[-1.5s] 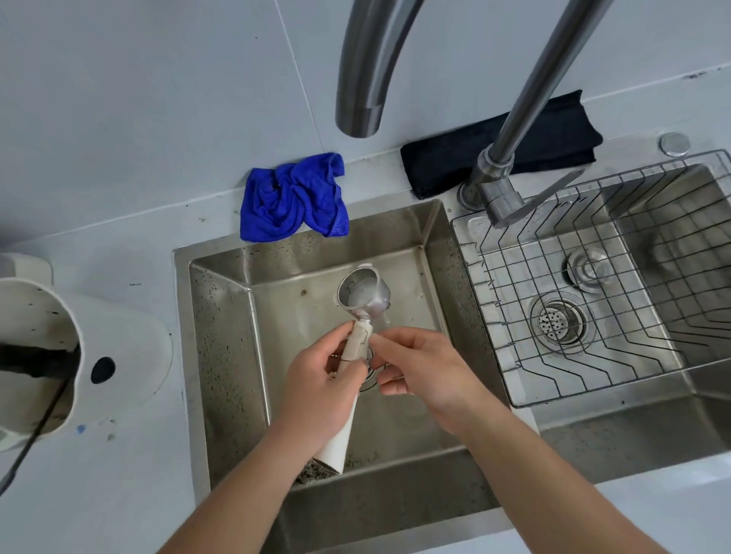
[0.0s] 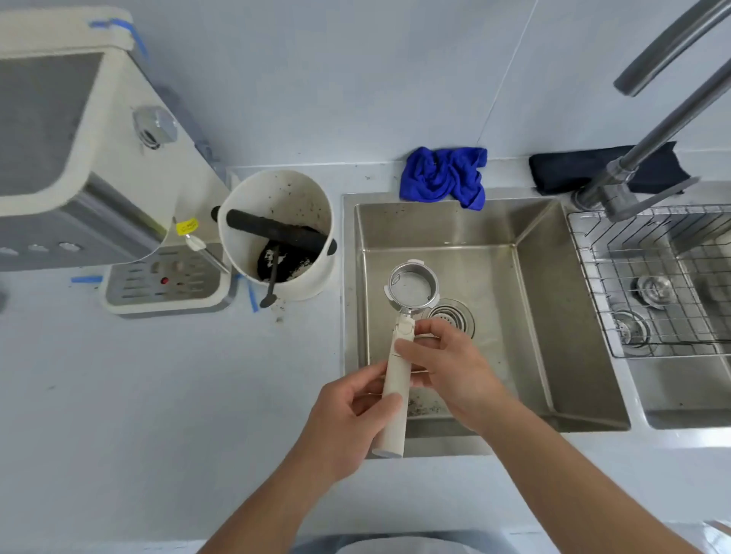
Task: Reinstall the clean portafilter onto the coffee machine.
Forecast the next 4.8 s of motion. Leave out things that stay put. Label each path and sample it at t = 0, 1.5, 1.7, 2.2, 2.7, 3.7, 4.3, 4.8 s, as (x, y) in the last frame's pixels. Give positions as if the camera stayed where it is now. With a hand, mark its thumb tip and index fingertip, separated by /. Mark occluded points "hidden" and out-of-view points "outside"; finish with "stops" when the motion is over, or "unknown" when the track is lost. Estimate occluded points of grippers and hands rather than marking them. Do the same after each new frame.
portafilter with cream handle: (401, 354) (183, 399) (159, 391) (123, 352) (113, 323) (52, 309) (6, 287) (4, 280)
left hand: (397, 398)/(400, 363) (45, 380)/(33, 372) outside outside outside/(26, 122) outside/(24, 111) outside/(29, 102) outside/(29, 105)
right hand: (395, 346)/(399, 337) (176, 418)/(183, 398) (150, 409)/(162, 384) (120, 367)/(126, 345) (104, 325)/(116, 297) (56, 293)/(69, 276) (20, 273)/(58, 251) (19, 269)/(65, 242)

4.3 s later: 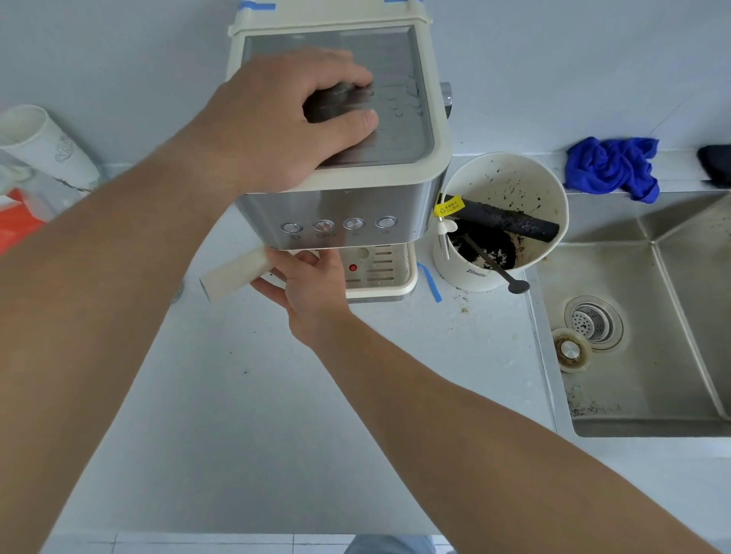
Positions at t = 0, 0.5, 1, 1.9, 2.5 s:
portafilter with cream handle: (249, 267) (246, 260) (304, 290) (336, 294) (335, 293)
left hand: (374, 104)/(374, 72) (371, 107)/(372, 75) (374, 109)/(373, 66) (363, 119)/(370, 68) (358, 123)/(359, 106)
right hand: (263, 253)/(282, 233) (260, 250)/(286, 224) (275, 290)/(295, 258) (306, 310)/(313, 273) (366, 286)/(353, 275)

